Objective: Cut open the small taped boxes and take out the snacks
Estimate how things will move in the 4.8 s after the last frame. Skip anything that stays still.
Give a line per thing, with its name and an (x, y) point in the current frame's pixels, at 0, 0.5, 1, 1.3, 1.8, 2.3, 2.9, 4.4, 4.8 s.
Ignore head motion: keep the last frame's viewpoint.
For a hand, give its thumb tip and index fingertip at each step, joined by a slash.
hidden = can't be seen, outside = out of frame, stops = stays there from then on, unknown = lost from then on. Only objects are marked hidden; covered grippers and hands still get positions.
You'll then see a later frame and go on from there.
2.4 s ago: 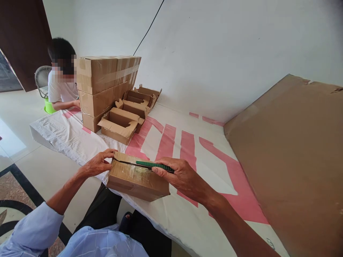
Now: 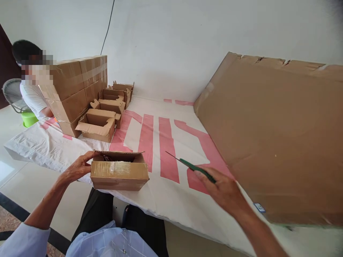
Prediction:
green utility knife: (196, 169) (205, 188) (206, 193) stops
small taped cardboard box: (120, 172) (123, 169) (122, 170) (123, 167) (123, 165) (121, 165) (126, 170) (123, 184) (123, 184)
red snack packet: hidden (122, 165) (122, 165) (122, 165) (122, 165) (122, 165) (121, 167) (126, 146) (126, 138)
left hand: (101, 167)/(106, 155) (99, 169)/(102, 151) (101, 187)/(101, 148) (102, 178)/(105, 146) (105, 179)/(106, 144) (105, 176)/(104, 143) (107, 184)/(108, 147) unknown
right hand: (197, 171)/(193, 170) (203, 189)/(207, 184) (131, 184)/(141, 154) (134, 175)/(138, 155) (130, 163)/(137, 169) (148, 159)/(145, 158) (126, 171)/(131, 173) (134, 150)/(129, 145) (138, 145)/(132, 142)

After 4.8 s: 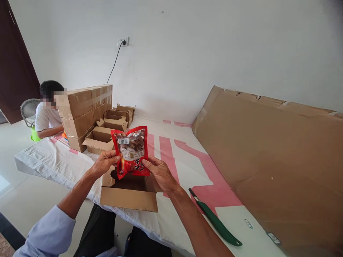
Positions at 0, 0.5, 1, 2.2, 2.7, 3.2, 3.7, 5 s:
red snack packet: (131, 152) (135, 167) (128, 149) (126, 148) (127, 146) (129, 146) (131, 147) (174, 156)
left hand: (124, 157)/(126, 160) (118, 154)/(118, 140) (120, 156)/(121, 154) (121, 152)/(120, 153) (121, 151)/(119, 153) (123, 150)/(121, 153) (125, 151)/(123, 153) (107, 149)/(100, 150)
right hand: (141, 160)/(136, 157) (141, 161)/(143, 166) (136, 151)/(132, 151) (134, 152)/(131, 150) (134, 151)/(132, 151) (135, 150)/(133, 150) (139, 152)/(136, 151) (174, 169)/(173, 166)

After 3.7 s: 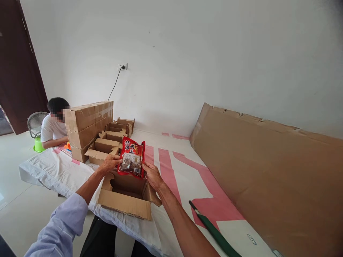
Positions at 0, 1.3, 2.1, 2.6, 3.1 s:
red snack packet: (132, 157) (175, 172) (170, 174) (160, 171) (155, 173)
small open cardboard box: (102, 151) (106, 150) stops
left hand: (126, 161)/(125, 163) (109, 160)/(103, 161) (114, 155)/(109, 156) (109, 163)/(108, 164) (115, 207)/(117, 203)
right hand: (140, 163)/(137, 162) (175, 181)/(174, 179) (172, 181)/(174, 183) (168, 177)/(166, 179) (164, 179)/(162, 182)

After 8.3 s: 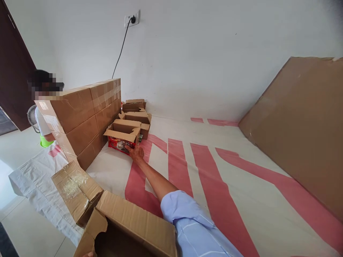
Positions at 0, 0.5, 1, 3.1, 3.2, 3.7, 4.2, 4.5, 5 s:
small taped cardboard box: hidden hidden (124, 160) (116, 148) (117, 147) (113, 151) (110, 156) stops
red snack packet: (121, 145) (121, 146) hidden hidden hidden (140, 160) stops
small taped cardboard box: (77, 191) (77, 191) (77, 191) (77, 191) (77, 191) (77, 191) (70, 187) (68, 192) (140, 244)
right hand: (127, 146)/(131, 150) (128, 147)/(132, 147) (151, 161)/(154, 159) (132, 139)/(133, 139) (134, 140)/(134, 141) (153, 188)/(150, 185) outside/(186, 251) outside/(185, 250) outside/(179, 243)

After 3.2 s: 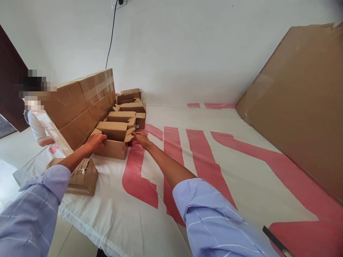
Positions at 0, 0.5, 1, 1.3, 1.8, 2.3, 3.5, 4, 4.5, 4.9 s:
green utility knife: (282, 247) (282, 247) (282, 247) (282, 247) (282, 247) (282, 247) (282, 247) outside (165, 221) (155, 215)
small taped cardboard box: (113, 140) (108, 144) (104, 149) stops
small taped cardboard box: (76, 176) (76, 176) (70, 181) (68, 185) (135, 224) (140, 227) (135, 223) (141, 240) (140, 246) (139, 247)
left hand: (101, 144)/(105, 144) (97, 151)/(103, 142) (57, 172)/(57, 165) (51, 176)/(56, 174) (98, 216)/(102, 198) (99, 218)/(104, 211) (104, 212)/(102, 206) (108, 222)/(114, 214) (108, 233)/(115, 213) (107, 234)/(117, 212)
right hand: (128, 132)/(129, 133) (148, 175)/(145, 173) (184, 232)/(179, 227) (184, 232)/(178, 226) (180, 244)/(171, 220) (183, 250)/(169, 232) (247, 255)/(235, 236) outside (160, 248)/(142, 225) (147, 232)/(137, 225)

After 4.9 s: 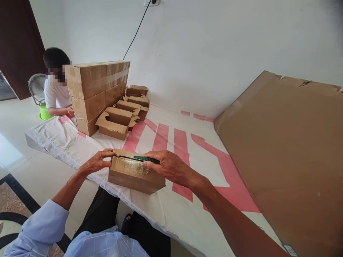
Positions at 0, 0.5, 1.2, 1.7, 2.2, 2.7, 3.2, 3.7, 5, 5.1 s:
green utility knife: (148, 159) (146, 158) (151, 156) (174, 160) (215, 168) (187, 164) (215, 202) (232, 214) stops
small taped cardboard box: (136, 173) (136, 173) (137, 170) (139, 170) (140, 170) (141, 169) (141, 167) (142, 167) (148, 179) (144, 181)
left hand: (115, 168)/(124, 157) (116, 167)/(124, 157) (114, 165)/(123, 158) (114, 165)/(124, 158) (118, 167)/(127, 158) (118, 169)/(124, 149) (119, 166)/(124, 148) (122, 179)/(123, 144) (127, 168)/(130, 150) (126, 157)/(128, 151)
right hand: (145, 161)/(138, 161) (145, 160)/(147, 168) (149, 159)/(150, 164) (165, 160)/(164, 166) (205, 167)/(200, 170) (179, 163)/(170, 162) (213, 206)/(212, 200) (155, 175)/(161, 161) (182, 177)/(179, 171) (179, 179)/(176, 172)

